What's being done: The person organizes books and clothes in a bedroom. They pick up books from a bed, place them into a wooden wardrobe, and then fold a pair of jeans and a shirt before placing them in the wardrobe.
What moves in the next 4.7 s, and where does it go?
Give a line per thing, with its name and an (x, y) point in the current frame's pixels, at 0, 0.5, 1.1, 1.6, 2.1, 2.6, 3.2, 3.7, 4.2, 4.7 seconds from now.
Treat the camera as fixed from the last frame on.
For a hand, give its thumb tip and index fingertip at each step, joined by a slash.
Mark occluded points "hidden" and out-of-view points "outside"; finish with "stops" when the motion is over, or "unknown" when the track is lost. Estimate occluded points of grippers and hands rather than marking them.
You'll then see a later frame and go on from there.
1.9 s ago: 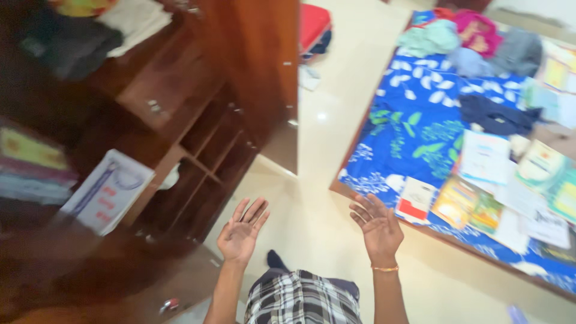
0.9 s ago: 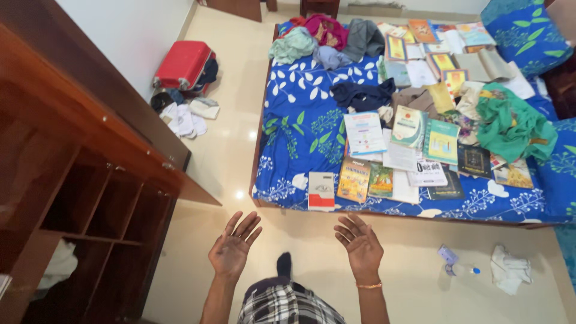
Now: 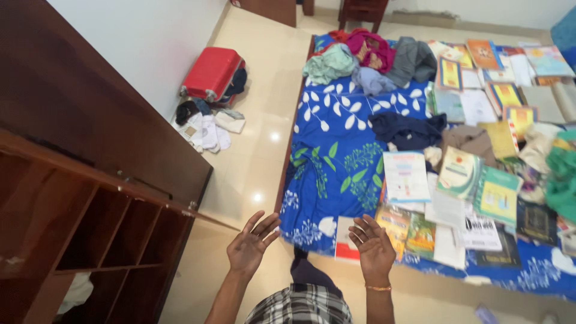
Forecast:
grey-blue jeans: (413, 60) (413, 60) (413, 60) (413, 60) (413, 60) (413, 60) (413, 60) (413, 60) (411, 60) outside
left hand: (243, 232)/(263, 214) (254, 144)/(272, 132) (259, 57)/(278, 56) (244, 39)/(262, 42) (235, 23)/(253, 25) outside outside/(356, 11) (359, 72)/(376, 66) (350, 75)/(367, 72) (365, 31)/(380, 15)
right hand: (385, 230)/(365, 218) (374, 169)/(357, 160) (350, 151)/(341, 141) (331, 106)/(326, 101) (328, 81)/(321, 77) (348, 48)/(344, 47) (374, 33)/(377, 35) (387, 76)/(396, 77) (400, 79)/(402, 80) (407, 9)/(408, 10)

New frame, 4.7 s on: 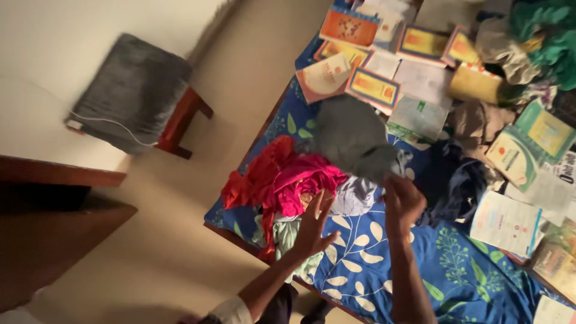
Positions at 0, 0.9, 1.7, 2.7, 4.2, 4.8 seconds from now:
grey-blue jeans: (356, 140) outside outside hidden outside outside
left hand: (339, 231)/(328, 198) outside outside outside unknown
right hand: (389, 183)/(386, 180) outside outside unknown

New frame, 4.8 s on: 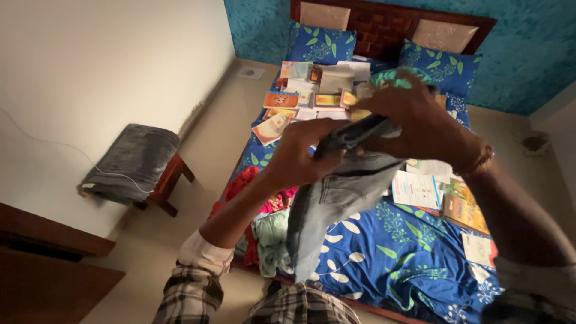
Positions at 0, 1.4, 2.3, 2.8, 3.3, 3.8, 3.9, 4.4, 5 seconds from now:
grey-blue jeans: (342, 180) (456, 168) (349, 225) (336, 221) (347, 193) (338, 199) (334, 201) (317, 206) (374, 271)
left hand: (340, 154)/(348, 124) (279, 214)/(283, 214) (343, 203)/(337, 201) (333, 202)/(339, 190) (265, 203)/(261, 192) (268, 202)/(263, 182) (278, 196)/(270, 179) (300, 206)/(289, 180) (348, 232)/(354, 202)
right hand: (365, 149)/(354, 108) (462, 153)/(471, 144) (368, 201)/(377, 202) (340, 204)/(342, 195) (374, 181)/(373, 174) (413, 178)/(411, 174) (393, 184)/(401, 181) (286, 236)/(298, 207) (442, 308)/(450, 269)

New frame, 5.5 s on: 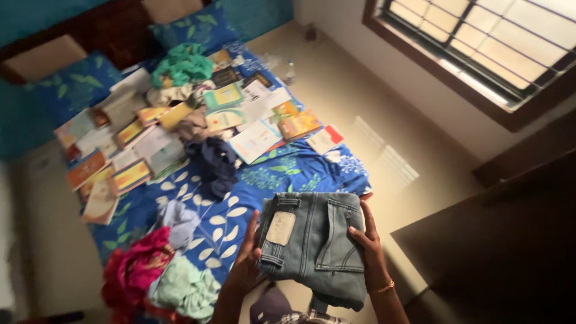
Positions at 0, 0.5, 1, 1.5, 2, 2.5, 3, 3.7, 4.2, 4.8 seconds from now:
grey-blue jeans: (313, 245) (355, 188) (386, 126) (421, 88) (499, 79) (559, 132) outside outside outside outside
left hand: (259, 248)/(256, 214) (316, 186)/(323, 160) (360, 118)/(359, 98) (406, 73)/(399, 59) (485, 53)/(497, 37) (546, 86)/(568, 82) outside outside outside outside
right hand: (351, 230)/(361, 201) (391, 176)/(402, 148) (422, 100)/(427, 77) (461, 50)/(458, 38) (567, 42)/outside outside outside outside outside outside

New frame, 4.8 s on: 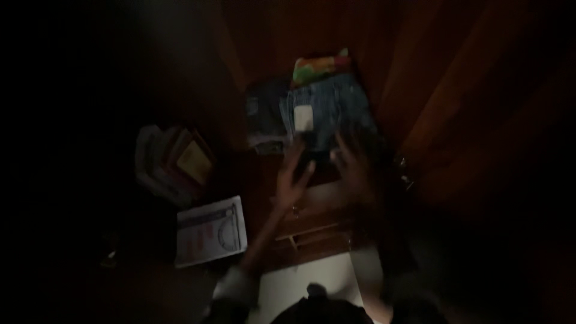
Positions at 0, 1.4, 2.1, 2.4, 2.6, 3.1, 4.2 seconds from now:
left hand: (311, 165)/(304, 143) outside outside outside outside outside outside
right hand: (334, 148)/(334, 130) outside outside outside outside outside outside

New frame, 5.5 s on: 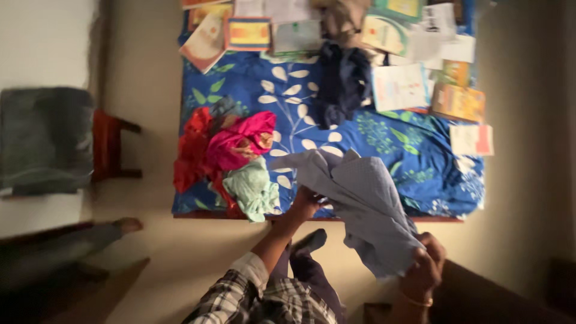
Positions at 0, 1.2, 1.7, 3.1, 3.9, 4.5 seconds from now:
light blue shirt: (360, 207) (446, 294) (443, 292) outside (423, 305) (472, 323)
left hand: (311, 180)/(321, 176) (459, 244)/(483, 199) (470, 268)/(481, 262) (468, 304)/(487, 303) (448, 306)/(457, 300) (470, 270)/(466, 275)
right hand: (421, 249)/(415, 256) outside outside outside outside outside

